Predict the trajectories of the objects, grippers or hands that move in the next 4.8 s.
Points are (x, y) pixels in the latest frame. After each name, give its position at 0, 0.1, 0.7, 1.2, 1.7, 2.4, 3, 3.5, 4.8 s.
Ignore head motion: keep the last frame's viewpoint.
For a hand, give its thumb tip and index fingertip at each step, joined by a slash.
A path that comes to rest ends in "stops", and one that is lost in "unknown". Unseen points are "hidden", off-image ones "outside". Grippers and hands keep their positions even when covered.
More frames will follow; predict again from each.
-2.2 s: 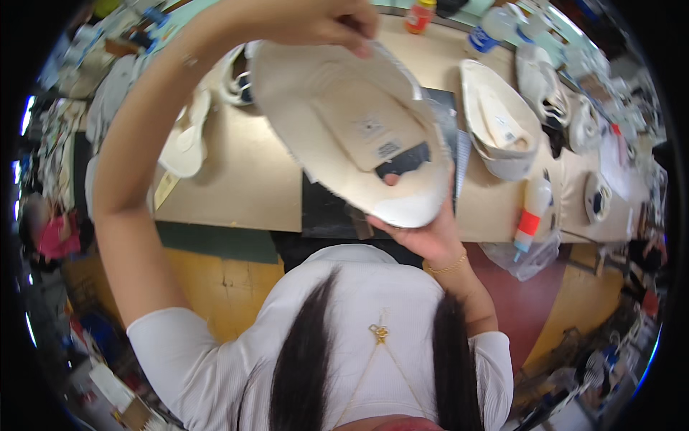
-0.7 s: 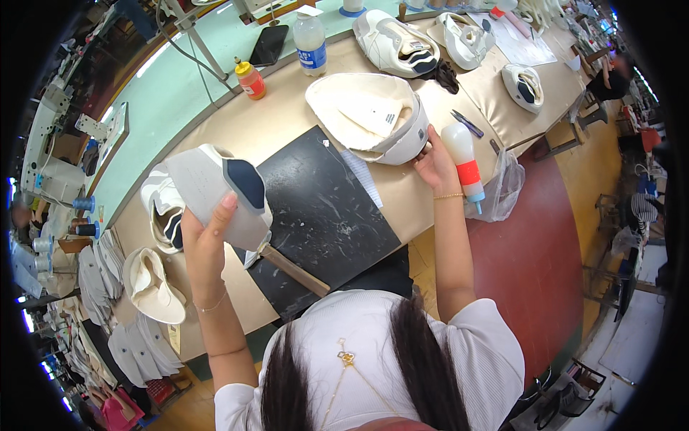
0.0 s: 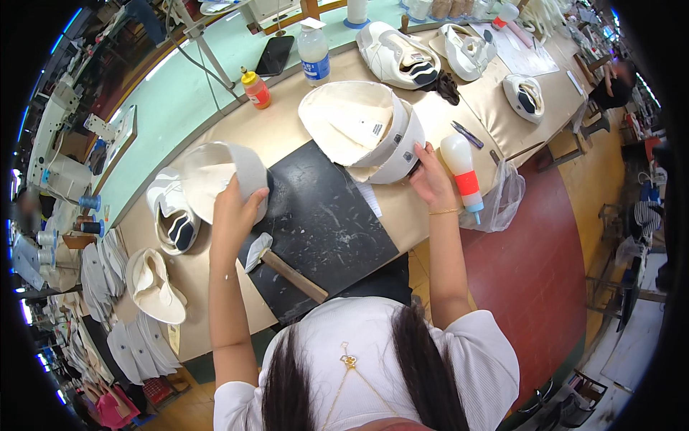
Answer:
white and grey shoe upper with navy heel: (350, 121) (349, 120) (314, 126) (261, 166) (274, 141) (263, 132) (235, 164) (244, 173) (214, 146)
white and grey shoe upper with navy heel: (393, 151) (393, 148) (357, 126) (315, 145) (419, 96) (420, 108) (417, 106) (426, 122) (287, 204)
white and grey shoe upper with navy heel: (221, 181) (235, 178) (196, 197) stops
left hand: (264, 190)/(250, 174) (267, 195)/(251, 177) (293, 128)/(306, 125) (251, 179)/(265, 157) (244, 146)/(270, 124) (197, 158)/(222, 121) (161, 196)/(178, 152) (241, 217)/(236, 151) (278, 229)/(272, 194)
right hand: (417, 143)/(416, 139) (414, 144)/(416, 137) (363, 123)/(370, 115) (340, 124)/(325, 120) (464, 76)/(449, 61) (478, 92)/(465, 63) (519, 116)/(501, 103) (510, 116)/(482, 105) (329, 298)/(342, 298)

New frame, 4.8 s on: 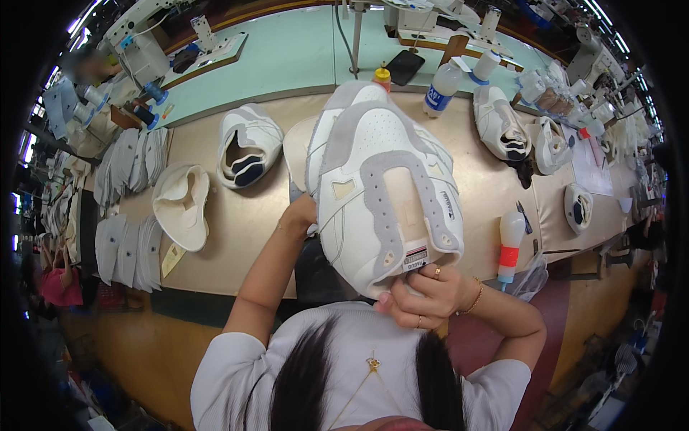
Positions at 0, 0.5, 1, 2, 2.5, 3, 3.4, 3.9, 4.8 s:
white and grey shoe upper with navy heel: (342, 113) (345, 106) (367, 161) (380, 169) (405, 151) (407, 124) (429, 134) (439, 151) (442, 202)
white and grey shoe upper with navy heel: (393, 199) (386, 201) (501, 170) (503, 196) (512, 202) (505, 185) (518, 191) (530, 187) (486, 187)
left hand: (360, 216)/(370, 184) (365, 218)/(376, 186) (348, 221)/(367, 189) (348, 213)/(369, 181) (404, 171)/(408, 122) (370, 123)/(389, 94) (388, 126)/(413, 102) (407, 140)/(426, 118) (439, 181)/(452, 163)
right hand: (388, 296)/(403, 300) (381, 297)/(388, 294) (563, 224)/(556, 211) (560, 214)/(538, 184) (555, 209)/(543, 192) (557, 208)/(551, 186) (567, 219)/(564, 196) (577, 214)/(567, 184) (526, 169)/(507, 139)

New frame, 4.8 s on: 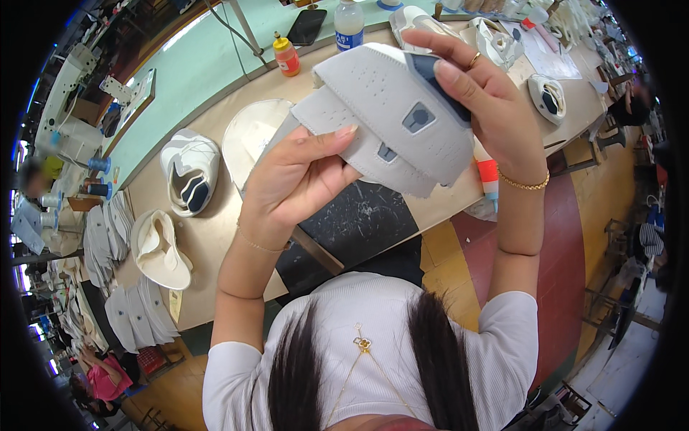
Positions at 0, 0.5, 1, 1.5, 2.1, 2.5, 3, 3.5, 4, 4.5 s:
white and grey shoe upper with navy heel: (361, 145) (403, 135) (389, 99) (372, 91) (369, 91) (372, 88) (243, 159) (161, 163) (183, 179) (239, 161)
white and grey shoe upper with navy heel: (404, 108) (439, 104) (515, 97) (500, 88) (474, 119) (479, 116) (317, 163) (270, 157) (288, 129) (371, 68)
left hand: (341, 125)/(359, 99) (340, 55)/(408, 74) (279, 204)/(304, 212) (355, 241)/(371, 239) (362, 215)/(378, 205) (353, 185)/(380, 185) (287, 141)/(329, 127) (256, 162)/(292, 132) (153, 217)/(167, 152) (163, 177)/(181, 138)
right hand: (441, 67)/(409, 44) (463, 58)/(438, 54) (503, 93)/(481, 80) (488, 87)/(469, 77) (484, 80)/(458, 80) (497, 86)/(466, 79) (373, 265)/(371, 209) (314, 264)/(388, 132) (333, 221)/(392, 127) (419, 173)/(458, 101)

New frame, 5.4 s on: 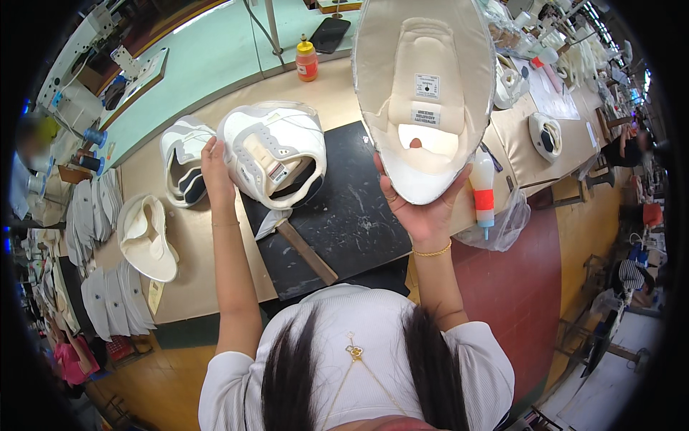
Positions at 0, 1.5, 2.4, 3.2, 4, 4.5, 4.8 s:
white and grey shoe upper with navy heel: (271, 153) (283, 154) (202, 155) (235, 134) (246, 245) (245, 187) (265, 178)
white and grey shoe upper with navy heel: (423, 97) (404, 119) (533, 108) (448, 72) (445, 67) stops
black thread snips: (490, 159) (490, 159) (490, 159) hidden hidden (493, 152) (480, 133)
left hand: (218, 141)/(216, 136) (274, 172)/(248, 136) (140, 187)/(150, 166) (166, 191)/(179, 214) (272, 212)/(273, 193) (308, 219)/(321, 188) (287, 206)/(317, 193)
right hand: (474, 168)/(415, 139) (452, 182)/(380, 152) (526, 155)/(544, 157) (453, 97)/(464, 87) (435, 91)/(430, 75) (495, 153)/(501, 151) (462, 130)/(466, 113)

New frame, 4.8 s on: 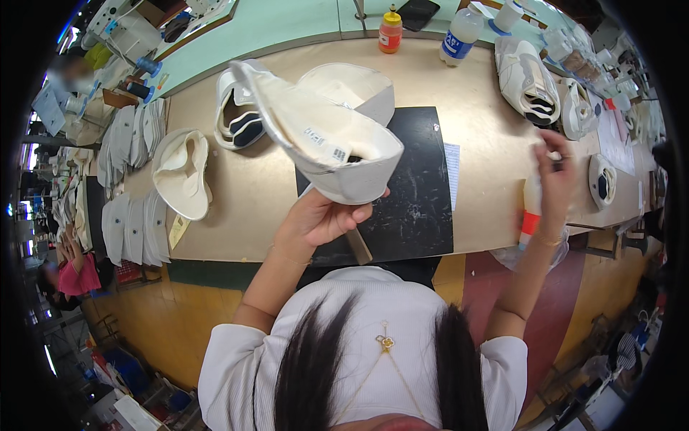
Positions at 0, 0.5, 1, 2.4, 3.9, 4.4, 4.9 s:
white and grey shoe upper with navy heel: (328, 138) (316, 109) (142, 231) (211, 175) (245, 170) (246, 169) (229, 159)
nested stack of white shoe uppers: (239, 110) (239, 110) (240, 104) (572, 180) (567, 177) stops
black thread snips: (554, 158) (424, 163) (269, 128) (567, 170) (376, 162) (369, 166) (366, 161)
left hand: (345, 173)/(379, 168) (362, 243)/(351, 156) (174, 258)/(124, 228) (266, 184)/(217, 134) (249, 235)/(233, 150) (199, 221)/(201, 148) (197, 251)/(194, 200)
right hand: (535, 149)/(544, 133) (372, 176)/(371, 161) (258, 142)/(252, 120) (561, 163)/(576, 168) (368, 171)/(367, 131) (361, 173)/(356, 136) (355, 167)/(355, 137)

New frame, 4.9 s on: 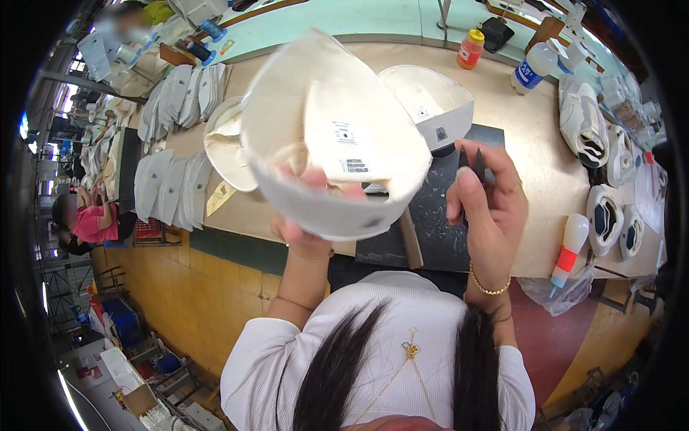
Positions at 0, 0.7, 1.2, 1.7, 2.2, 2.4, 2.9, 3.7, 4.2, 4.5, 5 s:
white and grey shoe upper with navy heel: (334, 135) (262, 217) (333, 152) (347, 152) (339, 147) (335, 150) (333, 152) (488, 193) (507, 182) (512, 180) (496, 170)
black thread snips: (472, 170) (449, 180) (450, 190) (459, 192) (459, 205) (513, 200) (530, 215) stops
wooden-handled hammer with wrapped head: (410, 237) (410, 237) (410, 237) (410, 237) (410, 237) (410, 237) (410, 237) (502, 257) (488, 214) (487, 209) (500, 204)
left hand: (268, 226)/(284, 169) (349, 206)/(376, 174) (315, 163)/(363, 150) (276, 144)/(301, 128) (257, 157)/(280, 122) (241, 159)/(267, 118) (246, 146)/(278, 122) (468, 214)/(473, 165) (501, 181)/(504, 149) (510, 179)/(512, 149) (490, 171)/(493, 152)
right hand: (460, 173)/(459, 145) (416, 181)/(411, 165) (426, 189)/(428, 180) (433, 192)/(437, 184) (443, 193)/(446, 182) (520, 177)/(517, 171) (478, 188)/(486, 176) (489, 251)/(497, 238) (476, 208)/(483, 192) (477, 202)/(482, 186) (482, 200)/(489, 184)

